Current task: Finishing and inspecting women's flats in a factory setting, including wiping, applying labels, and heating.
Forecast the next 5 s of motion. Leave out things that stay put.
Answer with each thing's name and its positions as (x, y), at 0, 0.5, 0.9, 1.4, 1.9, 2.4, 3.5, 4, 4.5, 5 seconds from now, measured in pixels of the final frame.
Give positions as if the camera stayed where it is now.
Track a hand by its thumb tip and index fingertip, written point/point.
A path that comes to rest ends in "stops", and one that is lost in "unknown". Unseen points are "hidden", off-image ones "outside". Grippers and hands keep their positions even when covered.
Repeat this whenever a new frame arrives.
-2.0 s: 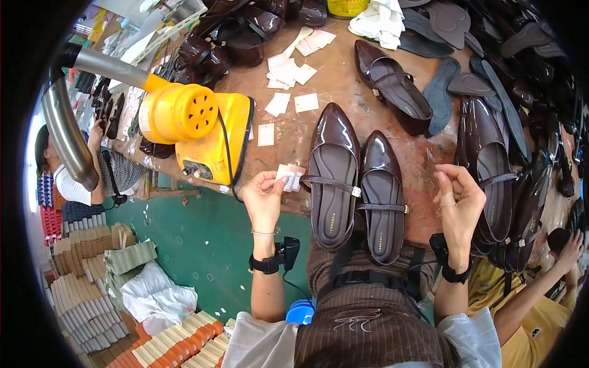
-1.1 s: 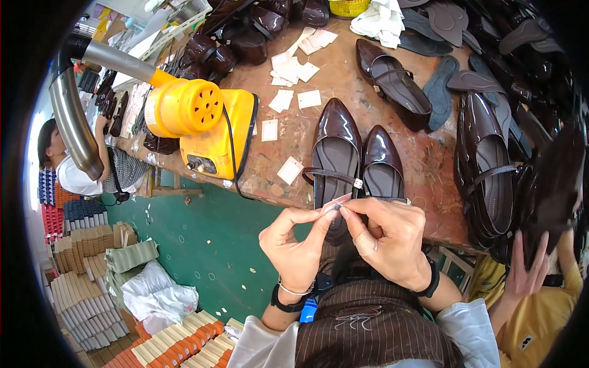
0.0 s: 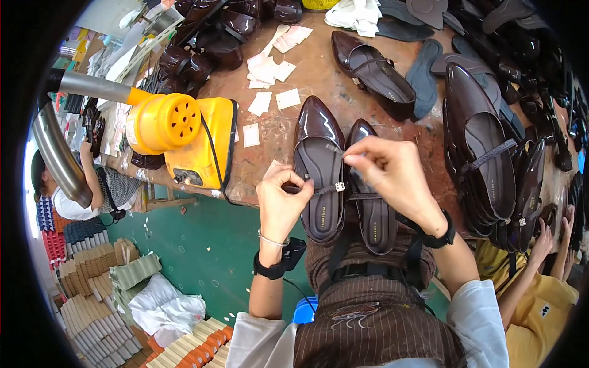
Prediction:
thin tag fastener string: (335, 150) (311, 173) (314, 171) (314, 171) (313, 170) (313, 169) hidden hidden hidden hidden
left hand: (308, 183)/(301, 180) (302, 177)/(301, 167) (306, 178)/(305, 168) (308, 175)/(306, 165) (309, 174)/(305, 164) (307, 175)/(306, 165) (315, 163)/(308, 159) (308, 149)/(303, 148) (312, 146)/(314, 143) (322, 157)/(319, 147)
right hand: (353, 159)/(352, 156) (332, 171)/(334, 172) (330, 169)/(330, 169) (328, 171)/(331, 172) (326, 174)/(333, 174) (324, 169)/(328, 171) (331, 164)/(334, 160) (334, 156)/(335, 150) (332, 156)/(324, 155) (323, 151)/(320, 146)

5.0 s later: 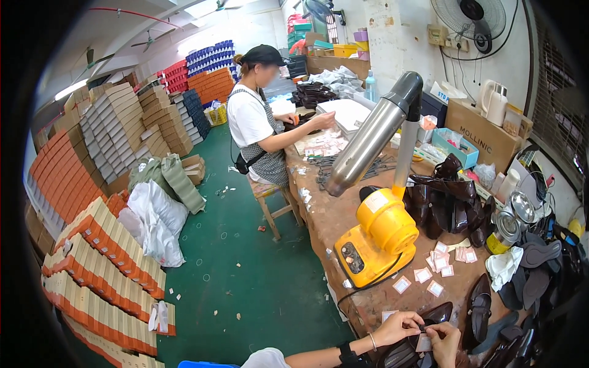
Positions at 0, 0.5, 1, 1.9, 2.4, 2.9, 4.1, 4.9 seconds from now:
glossy brown strap flat: (416, 338) (416, 338) (416, 338) (431, 310) (430, 192) stops
glossy brown strap flat: outside outside outside outside (451, 358) (412, 335) (424, 343) (424, 343)
glossy brown strap flat: hidden hidden hidden (400, 359) (400, 359) outside hidden hidden
small pink paper tag: (424, 342) (423, 344) (425, 343) (423, 326) (441, 265) (448, 197) stops
small pink paper tag: (388, 316) (388, 316) (388, 316) (388, 316) (388, 316) (388, 316) (386, 312) (419, 352)
left hand: (418, 332)/(421, 325) (420, 332)/(421, 325) (421, 331)/(422, 323) (416, 312)/(419, 305) (393, 328)/(388, 325) (378, 351)/(390, 337) (379, 313)/(381, 302) (410, 353)/(413, 346)
right hand: (429, 331)/(429, 327) (428, 331)/(425, 330) (428, 329)/(425, 330) outside outside (425, 367)/(432, 363) outside/(458, 366) (452, 365)/(456, 357)

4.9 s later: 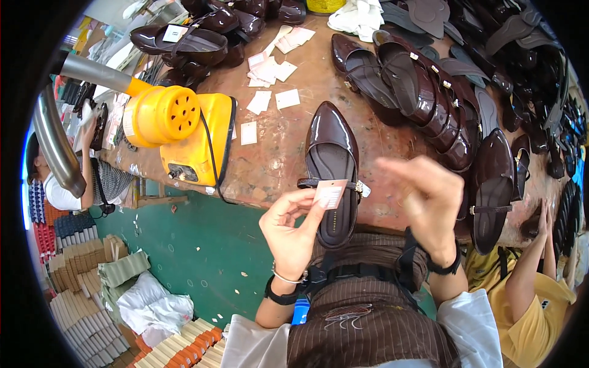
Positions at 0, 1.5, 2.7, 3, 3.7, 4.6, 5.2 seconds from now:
glossy brown strap flat: (332, 172) (332, 172) (332, 172) (332, 172) (332, 172) (334, 171) (190, 65)
small pink paper tag: (329, 194) hidden hidden (365, 193) (337, 197) (322, 188) (221, 67)
thin tag fastener string: hidden (320, 181) (329, 178) (338, 182) (320, 184) hidden hidden
left hand: (324, 201)/(317, 191) (312, 192)/(312, 168) (316, 184)/(313, 179) (315, 181)/(315, 179) (318, 189)/(309, 168) (318, 194)/(307, 179) (281, 95)/(278, 80)
right hand: (394, 176)/(387, 163) (339, 181)/(340, 180) (346, 177)/(345, 170) (363, 188)/(358, 186) (328, 185)/(332, 177) (389, 169)/(394, 165) (396, 173)/(391, 165)

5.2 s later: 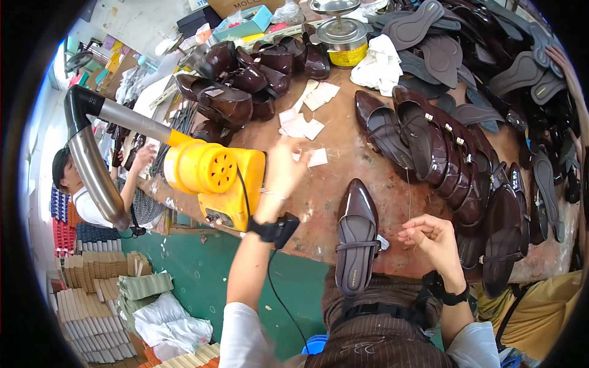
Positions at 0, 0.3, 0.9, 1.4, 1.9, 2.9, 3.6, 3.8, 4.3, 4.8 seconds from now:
small pink paper tag: (317, 157) (314, 162) (348, 242) (365, 275) hidden hidden hidden hidden (364, 257) (357, 250)
thin tag fastener string: (409, 198) (421, 240) (368, 249) (373, 263) (427, 237) (343, 249) (344, 248) hidden hidden hidden
left hand: (307, 156)/(304, 142) (306, 164)/(303, 158) (349, 248)/(337, 241) (358, 277)/(357, 269) (353, 260)/(348, 250) (338, 251)/(339, 237) (337, 246)/(334, 244) (331, 245)/(328, 243) (326, 235)/(328, 234) (341, 242)/(346, 234)
right hand: (408, 231)/(405, 223) (426, 245)/(424, 243) (369, 257)/(374, 259) (376, 270)/(371, 261) (431, 238)/(426, 237) (355, 254)/(357, 254) (355, 251)/(356, 250) (370, 244)/(367, 243) (365, 250)/(350, 242) (353, 239)/(354, 235)

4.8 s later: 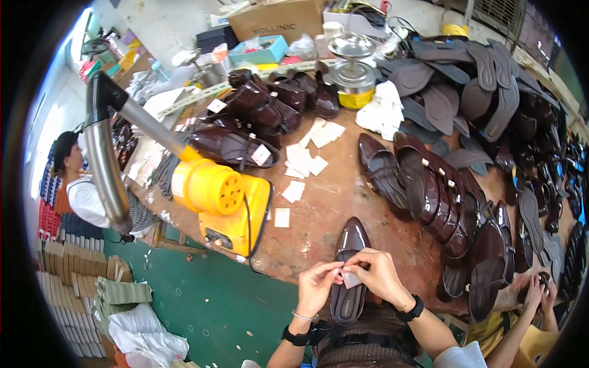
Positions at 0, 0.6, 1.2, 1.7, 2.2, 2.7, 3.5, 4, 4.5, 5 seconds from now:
glossy brown strap flat: (351, 262) (351, 262) (349, 270) (230, 112) hidden hidden hidden hidden hidden hidden
small pink paper tag: (352, 278) (350, 278) (343, 282) (214, 110) hidden hidden hidden hidden hidden hidden
nested stack of brown flats: (487, 267) (487, 267) (487, 267) (475, 264) (482, 280) (419, 246) (308, 255) (274, 247) (271, 249) (296, 251)
glossy brown strap flat: (383, 173) (383, 173) (383, 173) (383, 173) (383, 173) (383, 173) (362, 192) (281, 261) (268, 259) (294, 261)
two nested brown flats: hidden hidden hidden hidden hidden hidden (495, 229) (495, 229) (492, 215) (501, 234)
left hand: (337, 270)/(342, 263) (337, 269)/(336, 251) (330, 293)/(324, 284) (206, 148)/(198, 130) (380, 303)/(387, 275) (387, 336)/(367, 266) (285, 298)/(302, 278) (295, 297)/(309, 275) (299, 300)/(319, 283) (301, 299)/(309, 274)
right hand: (348, 268)/(350, 264) (345, 267)/(347, 262) (394, 279)/(395, 266) (483, 298)/(505, 272) (481, 321)/(483, 312) (415, 321)/(425, 313) (370, 187)/(371, 188) (313, 342)/(299, 321) (507, 233)/(511, 227) (511, 264)/(511, 247)

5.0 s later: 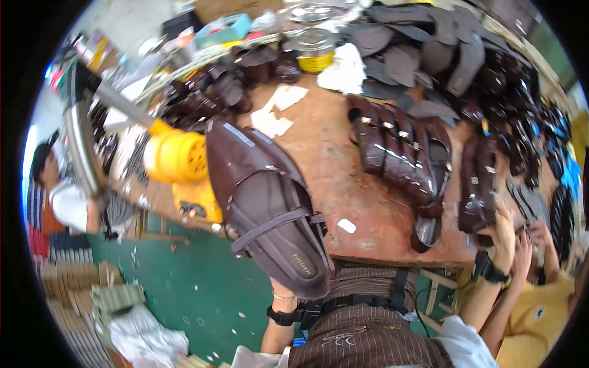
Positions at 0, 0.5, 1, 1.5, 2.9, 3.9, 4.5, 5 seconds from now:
nested stack of brown flats: (269, 210) (261, 223) (241, 255) (198, 259) (128, 251) (140, 278) (190, 289) (173, 275)
two nested brown flats: (479, 184) (367, 115) (248, 207) (220, 264) (147, 241) (144, 245) (195, 265) (185, 249)
left hand: (277, 257)/(285, 233) (280, 289)/(259, 253) (253, 314)/(198, 296) (172, 290)/(172, 262) (112, 304)/(106, 282) (167, 348)/(156, 345) (214, 310)/(231, 289) (201, 311)/(217, 273)
right hand: (492, 213)/(490, 197) (412, 228)/(422, 154) (328, 284)/(307, 255) (236, 256)/(219, 269) (147, 249)/(136, 262) (148, 260)/(143, 276) (221, 297)/(209, 268) (206, 309)/(197, 267)

